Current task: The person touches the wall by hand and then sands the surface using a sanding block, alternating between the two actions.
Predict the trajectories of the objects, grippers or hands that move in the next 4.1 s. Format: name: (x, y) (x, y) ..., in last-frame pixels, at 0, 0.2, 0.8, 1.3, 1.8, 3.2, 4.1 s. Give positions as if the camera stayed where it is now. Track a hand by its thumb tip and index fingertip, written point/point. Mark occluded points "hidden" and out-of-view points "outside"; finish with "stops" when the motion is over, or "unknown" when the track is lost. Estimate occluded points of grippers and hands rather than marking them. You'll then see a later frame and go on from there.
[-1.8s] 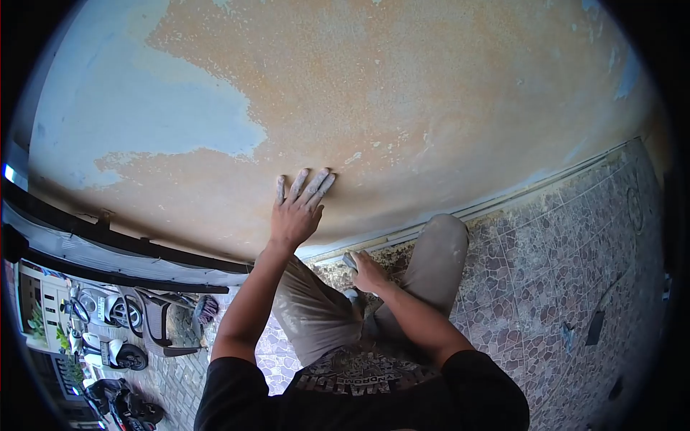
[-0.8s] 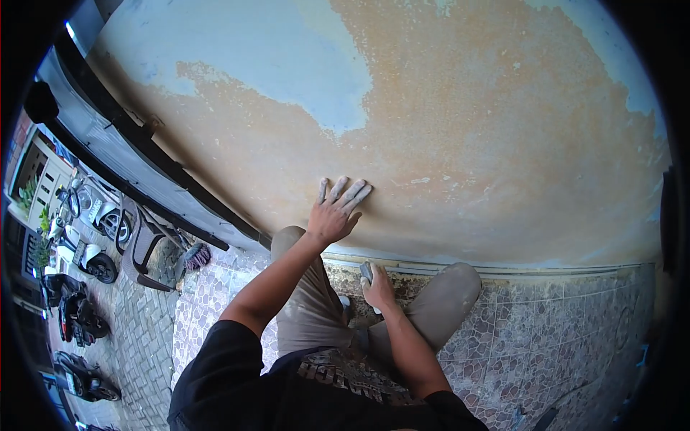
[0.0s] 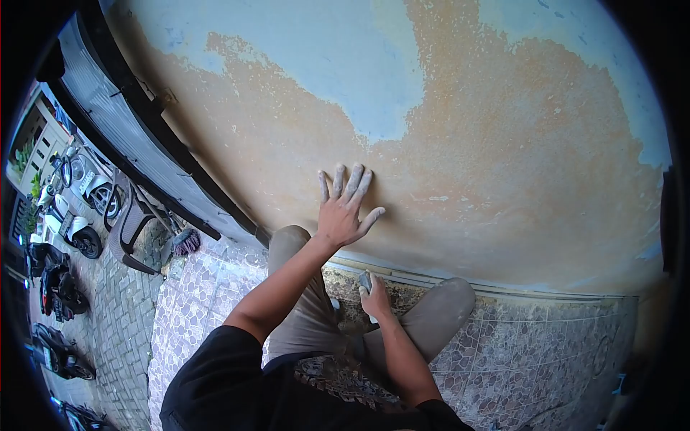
dark gray sandpaper-wrapped sanding block: (365, 283) (365, 282) (365, 284) (366, 284) (364, 283) (370, 283) (350, 266)
left hand: (381, 210)/(366, 170) (377, 175)/(342, 132) (384, 186)/(359, 138) (379, 181)/(363, 128) (362, 151)/(315, 100) (322, 134)/(283, 80) (324, 254)/(351, 232)
right hand: (361, 288)/(370, 271) (360, 288)/(369, 271) (360, 290)/(369, 273) (361, 289)/(369, 271) (359, 288)/(367, 271) (363, 284)/(374, 269) (368, 239)/(334, 238)

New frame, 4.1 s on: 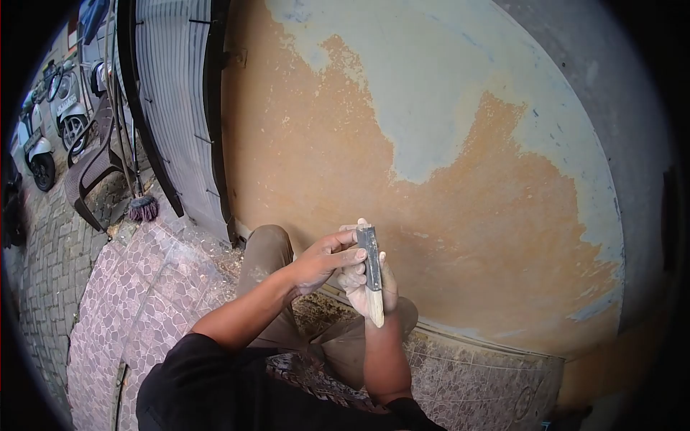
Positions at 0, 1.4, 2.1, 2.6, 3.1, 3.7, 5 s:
dark gray sandpaper-wrapped sanding block: (371, 267) (349, 53) (348, 57) (359, 88) (356, 70) (355, 67) (373, 79)
left hand: (362, 252)/(374, 241) (359, 56)/(339, 46) (356, 62)/(340, 60) (366, 89)/(349, 82) (363, 75)/(344, 63) (361, 75)/(345, 72) (374, 84)/(358, 78)
right hand: (387, 250)/(362, 243) (473, 24)/(498, 6) (471, 19)/(497, 8) (471, 14)/(500, 7) (471, 12)/(499, 8) stops

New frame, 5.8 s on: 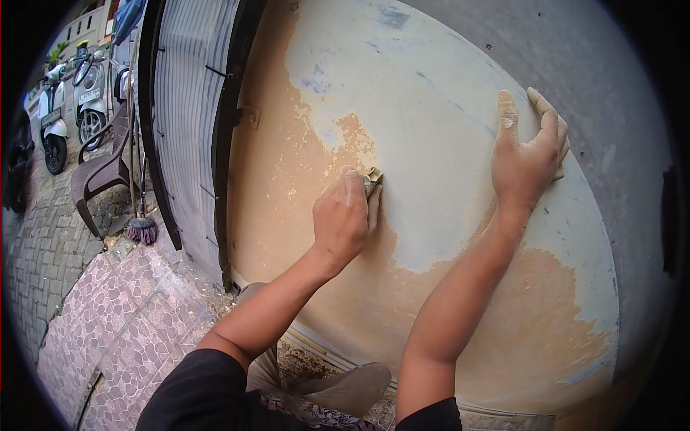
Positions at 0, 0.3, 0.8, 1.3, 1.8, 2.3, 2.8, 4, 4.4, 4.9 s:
dark gray sandpaper-wrapped sanding block: (371, 182) (373, 128) (374, 155) (373, 196) (379, 190) (367, 138) (368, 110) (363, 137) (365, 143) (358, 92)
left hand: (376, 183)/(359, 179) (382, 141)/(364, 138) (382, 162)/(366, 159) (383, 195)/(367, 188) (379, 189)/(369, 183) (378, 153)/(364, 146) (378, 123)/(360, 117) (370, 142)/(354, 140) (371, 148)/(355, 144) (368, 99)/(349, 98)

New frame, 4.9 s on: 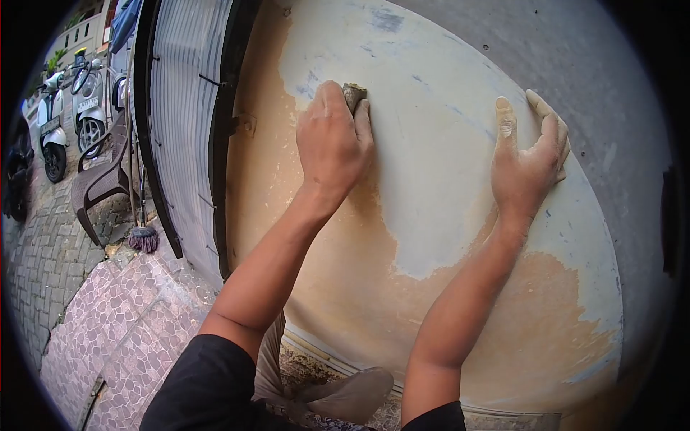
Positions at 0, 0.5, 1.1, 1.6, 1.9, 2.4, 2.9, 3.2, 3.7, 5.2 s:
dark gray sandpaper-wrapped sanding block: (354, 98) (353, 117) (373, 201) (371, 195) (373, 170) (362, 217) (284, 318) (272, 320) (314, 334) (324, 354)
left hand: (364, 105)/(344, 105) (362, 128)/(345, 127) (376, 197)/(360, 193) (373, 196)/(357, 192) (376, 176)/(360, 172) (362, 216)/(348, 212) (293, 306)/(288, 304) (278, 307)/(277, 303) (307, 317)/(305, 313) (326, 342)/(330, 332)
right hand: (499, 104)/(529, 98) (498, 106)/(527, 99) (501, 103)/(530, 99) (499, 103)/(530, 98) (498, 101)/(525, 97) (496, 97)/(527, 97) (400, 168)/(436, 124) (328, 260)/(344, 222) (324, 346)/(319, 334) (342, 363)/(315, 361)

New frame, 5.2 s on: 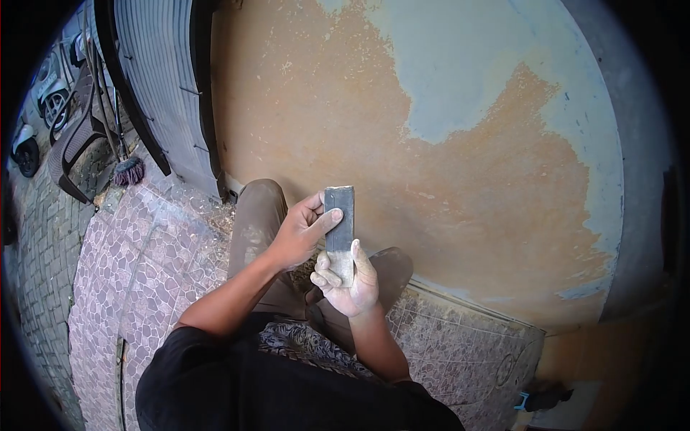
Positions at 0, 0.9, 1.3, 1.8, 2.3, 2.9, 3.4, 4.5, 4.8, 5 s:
dark gray sandpaper-wrapped sanding block: (340, 230) outside (338, 37) (337, 22) outside outside (335, 19) outside (320, 19) (308, 13)
left hand: (341, 214)/(343, 202) outside (345, 39)/(321, 33) (343, 27)/(316, 15) outside outside (339, 25)/(312, 19) outside (329, 24)/(303, 14) (318, 16)/(290, 9)
right hand: (359, 239)/(330, 239) (532, 112)/(515, 85) (537, 8)/(572, 15) (556, 11)/(573, 18) (553, 10)/(575, 17) (555, 10)/(575, 18) (556, 11)/(575, 19) (552, 10)/(574, 19) stops

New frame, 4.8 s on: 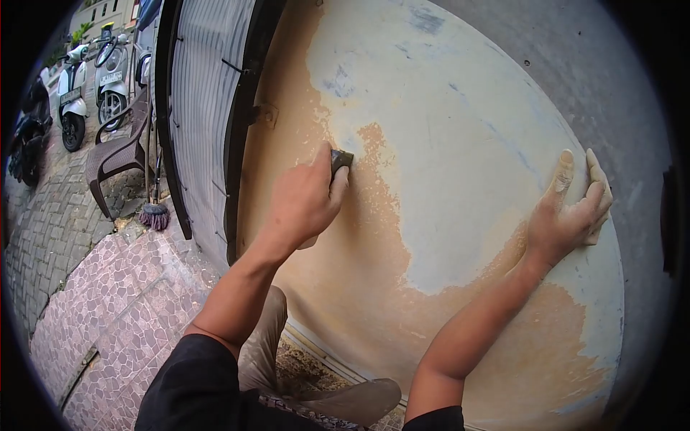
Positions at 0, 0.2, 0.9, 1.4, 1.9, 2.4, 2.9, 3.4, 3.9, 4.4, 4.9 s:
dark gray sandpaper-wrapped sanding block: (340, 165) (330, 156) (335, 128) (367, 124) (392, 160) (394, 185) (391, 186) (381, 118) (389, 126) (393, 134) (398, 152)
left hand: (346, 173)/(325, 155) (338, 162)/(315, 147) (345, 136)/(318, 122) (379, 133)/(353, 114) (393, 175)/(380, 151) (402, 193)/(382, 174) (392, 193)/(378, 173) (392, 126)/(370, 107) (395, 139)/(380, 130) (398, 144)/(381, 134) (399, 159)/(388, 150)
right hand: (565, 151)/(587, 153) (561, 155)/(584, 154) (558, 155)/(584, 156) (561, 158)/(588, 156) (559, 155)/(588, 154) (559, 156)/(588, 157) (559, 155)/(588, 157) (558, 160)/(588, 157) stops

